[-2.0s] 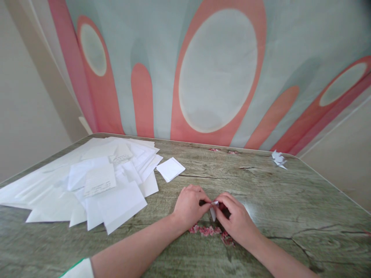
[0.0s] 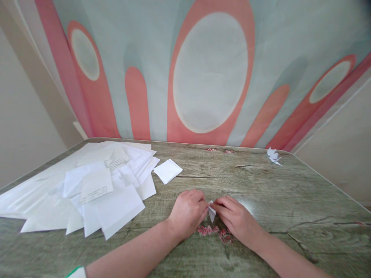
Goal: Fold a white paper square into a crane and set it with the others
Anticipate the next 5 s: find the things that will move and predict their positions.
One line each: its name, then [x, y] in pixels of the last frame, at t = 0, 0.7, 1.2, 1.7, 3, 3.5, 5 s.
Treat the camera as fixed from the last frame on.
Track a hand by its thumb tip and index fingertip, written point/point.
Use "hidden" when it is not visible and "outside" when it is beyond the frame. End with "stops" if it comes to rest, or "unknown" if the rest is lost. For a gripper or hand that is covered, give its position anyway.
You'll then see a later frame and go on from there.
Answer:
partly folded white paper crane: [212, 211] [211, 210] [211, 210] [213, 206] [210, 200] [211, 202] [212, 204]
left hand: [207, 208]/[206, 210] [204, 210]/[207, 209] [204, 209]/[207, 209] [212, 211]/[212, 208] [212, 216]/[211, 215] [219, 232]/[215, 214] [209, 216]/[208, 213]
right hand: [218, 211]/[208, 207] [216, 213]/[210, 209] [216, 214]/[210, 208] [217, 208]/[209, 202] [218, 211]/[211, 205] [219, 211]/[210, 202] [219, 217]/[213, 213]

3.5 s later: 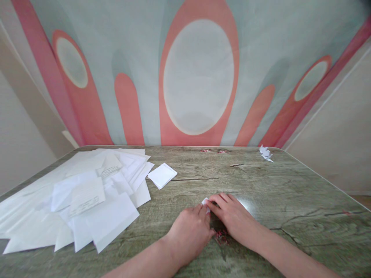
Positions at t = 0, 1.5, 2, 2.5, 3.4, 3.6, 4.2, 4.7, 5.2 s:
left hand: [215, 233]/[210, 216] [204, 219]/[204, 215] [205, 220]/[204, 214] [202, 217]/[207, 211] [202, 215]/[207, 210] [202, 216]/[207, 209] [202, 217]/[207, 208] [202, 216]/[208, 210] [203, 214]/[209, 203]
right hand: [214, 213]/[205, 204] [214, 219]/[209, 215] [212, 228]/[206, 231] [225, 206]/[214, 204] [222, 205]/[213, 202] [221, 204]/[213, 202] [220, 204]/[213, 201] [211, 202]/[208, 201] [212, 205]/[206, 203]

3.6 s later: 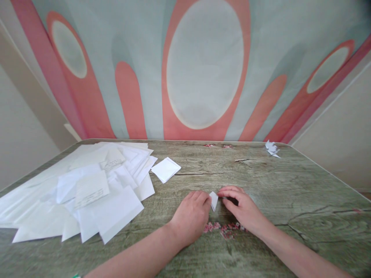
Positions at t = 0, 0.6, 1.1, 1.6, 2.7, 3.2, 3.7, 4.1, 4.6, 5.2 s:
left hand: [207, 211]/[211, 204] [207, 212]/[212, 203] [207, 211]/[213, 205] [208, 209]/[215, 199] [209, 208]/[213, 202] [213, 212]/[217, 203] [214, 213]/[218, 203] [214, 212]/[217, 198] [214, 215]/[217, 200] [215, 214]/[217, 198]
right hand: [226, 200]/[218, 197] [226, 199]/[218, 197] [216, 197]/[212, 196] [217, 200]/[211, 198] [217, 198]/[213, 198] [218, 195]/[215, 199] [218, 192]/[218, 196] stops

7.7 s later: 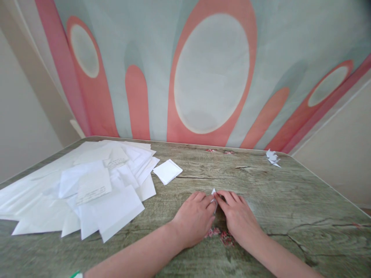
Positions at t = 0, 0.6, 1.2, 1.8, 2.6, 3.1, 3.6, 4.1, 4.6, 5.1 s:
left hand: [217, 218]/[217, 205] [216, 218]/[218, 205] [217, 218]/[218, 204] [215, 219]/[218, 207] [218, 225]/[219, 213] [219, 227]/[219, 214] [220, 231]/[220, 212] [221, 232]/[218, 214] [216, 218]/[219, 212] [211, 210]/[214, 199]
right hand: [227, 206]/[215, 196] [225, 199]/[214, 190] [227, 205]/[214, 195] [227, 198]/[214, 189] [234, 212]/[218, 201] [230, 206]/[217, 195] [228, 205]/[214, 195] [230, 198]/[216, 188] [230, 212]/[217, 201] [229, 210]/[215, 200]

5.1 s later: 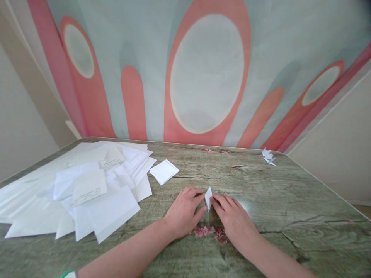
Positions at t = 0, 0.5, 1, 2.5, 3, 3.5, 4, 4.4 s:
left hand: [206, 210]/[210, 198] [208, 215]/[213, 199] [209, 219]/[214, 199] [206, 212]/[211, 199] [209, 216]/[213, 198] [210, 218]/[213, 201] [215, 227]/[213, 203] [214, 230]/[211, 208]

